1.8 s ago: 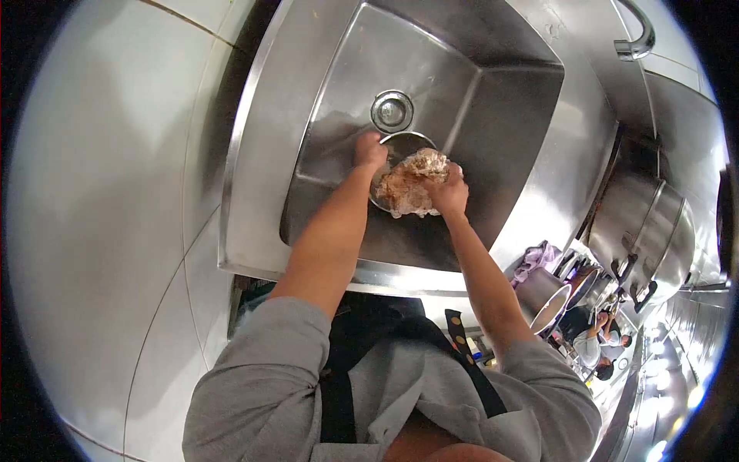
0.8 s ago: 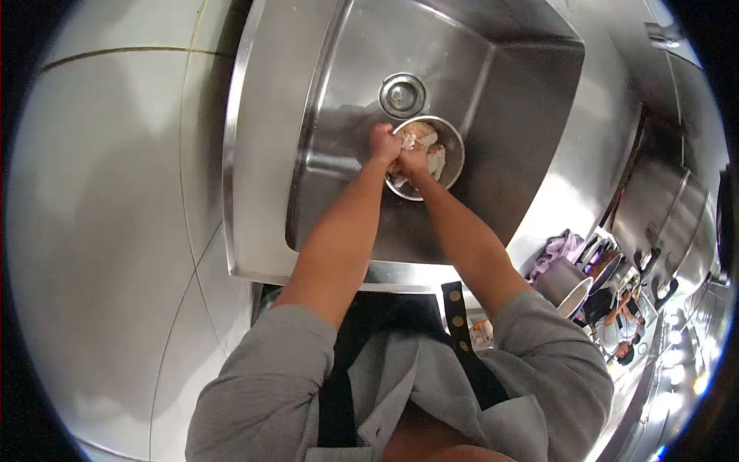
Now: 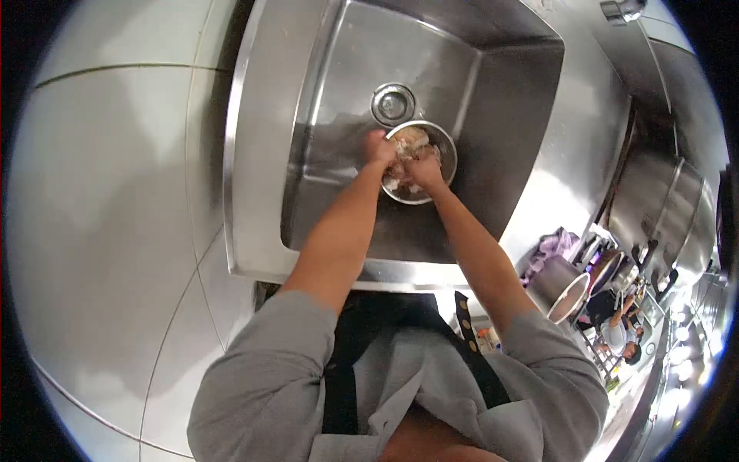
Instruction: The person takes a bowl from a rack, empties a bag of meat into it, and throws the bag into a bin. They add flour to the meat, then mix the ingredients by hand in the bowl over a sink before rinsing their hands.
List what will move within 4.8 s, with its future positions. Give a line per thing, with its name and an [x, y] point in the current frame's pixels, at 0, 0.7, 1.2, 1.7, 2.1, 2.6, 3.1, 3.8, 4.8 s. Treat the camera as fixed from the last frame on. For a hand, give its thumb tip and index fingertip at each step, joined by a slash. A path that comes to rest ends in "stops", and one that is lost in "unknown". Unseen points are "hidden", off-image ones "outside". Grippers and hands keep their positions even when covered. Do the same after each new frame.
right hand: [405, 169]/[414, 157] [415, 163]/[430, 150] [407, 151]/[414, 138] [404, 181]/[413, 139] [413, 161]/[428, 140] [403, 157]/[412, 146] [413, 186]/[420, 147] [407, 167]/[420, 145] [411, 164]/[428, 141]

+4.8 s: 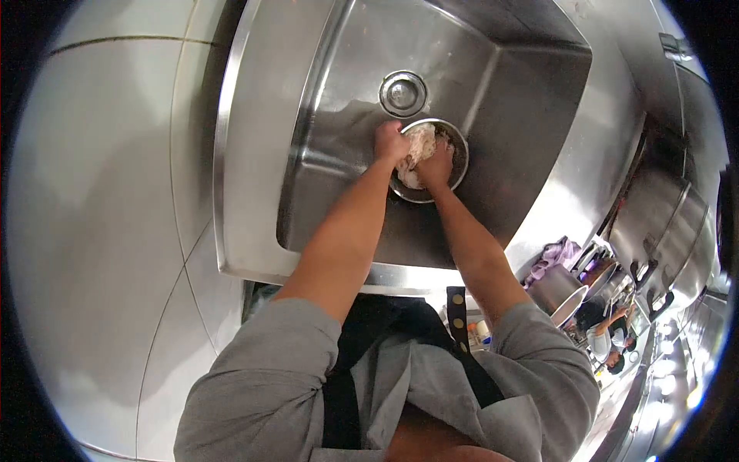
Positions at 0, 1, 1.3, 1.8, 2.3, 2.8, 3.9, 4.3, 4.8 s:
steel mixing bowl: [427, 159] [412, 153] [424, 164] stops
floured meat mixture: [419, 155] [415, 155] [423, 171] stops
deep steel pot: [559, 297] [559, 297] [559, 297] [560, 301] [586, 308] [636, 313] [548, 205] [529, 200] [450, 90]
lump of pink minced meat: hidden [562, 304] [562, 304] [557, 281] [580, 293] [639, 281] [499, 121] [463, 147] [501, 170]
left hand: [404, 134]/[401, 130] [392, 135]/[385, 125] [449, 153]/[448, 145] [557, 312]/[554, 306] [571, 309]/[571, 312] [641, 324]/[633, 328] [551, 194]/[546, 185] [557, 148]/[561, 132] [408, 43]/[407, 49]
right hand: [417, 158]/[437, 135] [428, 167]/[429, 148] [591, 309]/[602, 295] [545, 293]/[570, 280] [567, 320]/[592, 301] [634, 304]/[673, 298] [514, 168]/[539, 129] [517, 204]/[513, 144] [554, 250]/[555, 192]

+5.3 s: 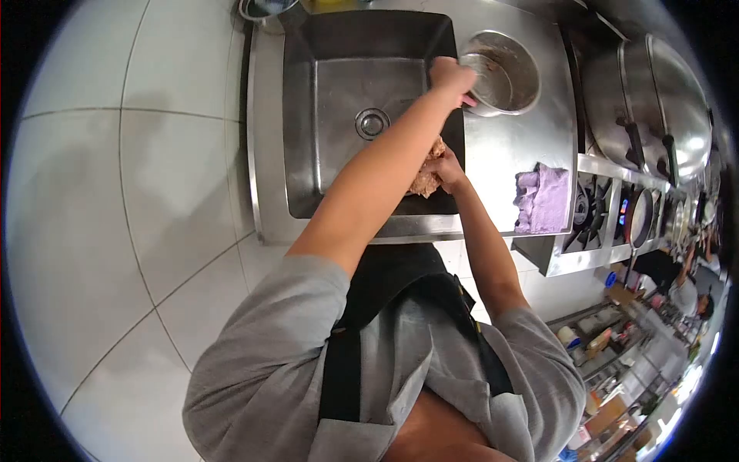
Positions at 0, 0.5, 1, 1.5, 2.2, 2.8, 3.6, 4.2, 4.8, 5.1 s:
deep steel pot: [498, 75] [396, 71] [390, 99] [372, 74] [383, 83] stops
lump of pink minced meat: [427, 169] [393, 161] [396, 163] [396, 163] [394, 160] [392, 159] [397, 165] [395, 157] hidden hidden
left hand: [470, 75]/[468, 71] [368, 81]/[369, 81] [360, 110]/[358, 114] [369, 25]/[344, 22] [364, 84]/[350, 76] [368, 106]/[363, 111] [368, 162]/[372, 159] [369, 163]/[368, 158] [377, 160]/[371, 162] [380, 160]/[377, 157]
right hand: [421, 166]/[420, 143] [394, 162]/[390, 141] [378, 97]/[377, 88] [416, 163]/[416, 162] [396, 160]/[396, 151] [394, 158]/[395, 147] [388, 157]/[407, 141] [391, 168]/[396, 154] [376, 164]/[386, 153] [392, 179]/[382, 147]

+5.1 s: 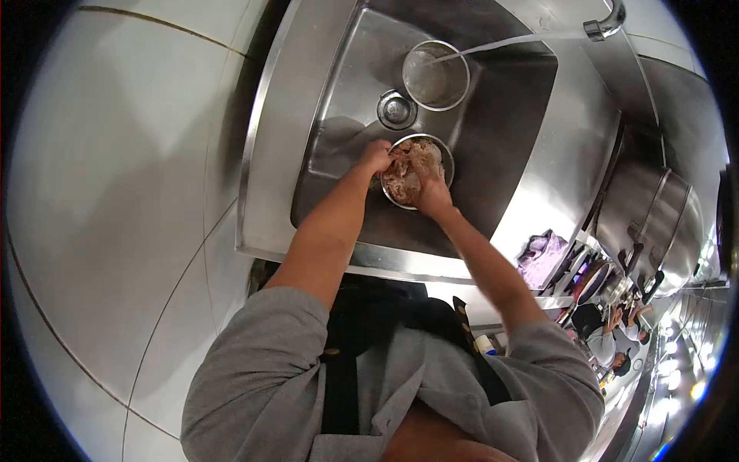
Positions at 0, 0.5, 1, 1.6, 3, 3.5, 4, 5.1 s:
right hand: [409, 192]/[414, 153] [415, 169]/[427, 143] [402, 176]/[424, 147] [400, 172]/[401, 148] [406, 193]/[424, 156] [419, 178]/[433, 155] [427, 194]/[438, 161] [399, 170]/[410, 141]

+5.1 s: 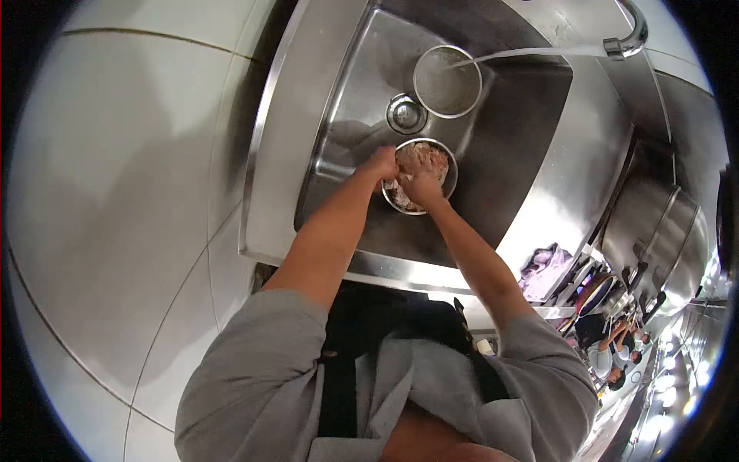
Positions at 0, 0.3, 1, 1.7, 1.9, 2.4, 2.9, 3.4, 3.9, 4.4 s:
floured meat mixture: [418, 173] [412, 172] [431, 195] [417, 171] [416, 176] [419, 174] [419, 173] [417, 177] [428, 189] [414, 170]
right hand: [407, 177]/[419, 147] [412, 184]/[414, 149] [430, 194]/[442, 177] [404, 181]/[402, 165] [419, 163]/[419, 166] [411, 185]/[409, 177] [405, 182]/[439, 151] [423, 168]/[418, 160] [423, 190]/[435, 173] [419, 192]/[414, 158]

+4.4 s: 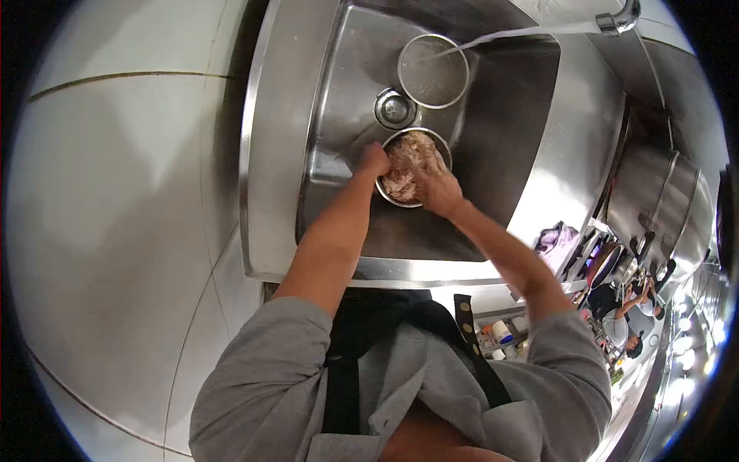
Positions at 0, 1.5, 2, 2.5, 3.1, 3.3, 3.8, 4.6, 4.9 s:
floured meat mixture: [410, 166] [413, 163] [412, 166] [411, 164] [413, 173] [451, 188] [411, 163] stops
left hand: [389, 161]/[379, 154] [389, 162]/[378, 156] [386, 161]/[386, 158] [385, 169]/[385, 160] [376, 164]/[376, 155] [372, 162]/[373, 154] [378, 163]/[380, 159] [387, 165]/[380, 160] [385, 162]/[377, 157]
right hand: [418, 187]/[408, 154] [405, 171]/[407, 155] [432, 148]/[425, 148] [423, 154]/[436, 149] [425, 170]/[419, 153] [465, 199]/[462, 163] [409, 189]/[419, 158] [408, 159]/[422, 151] [394, 180]/[412, 149]

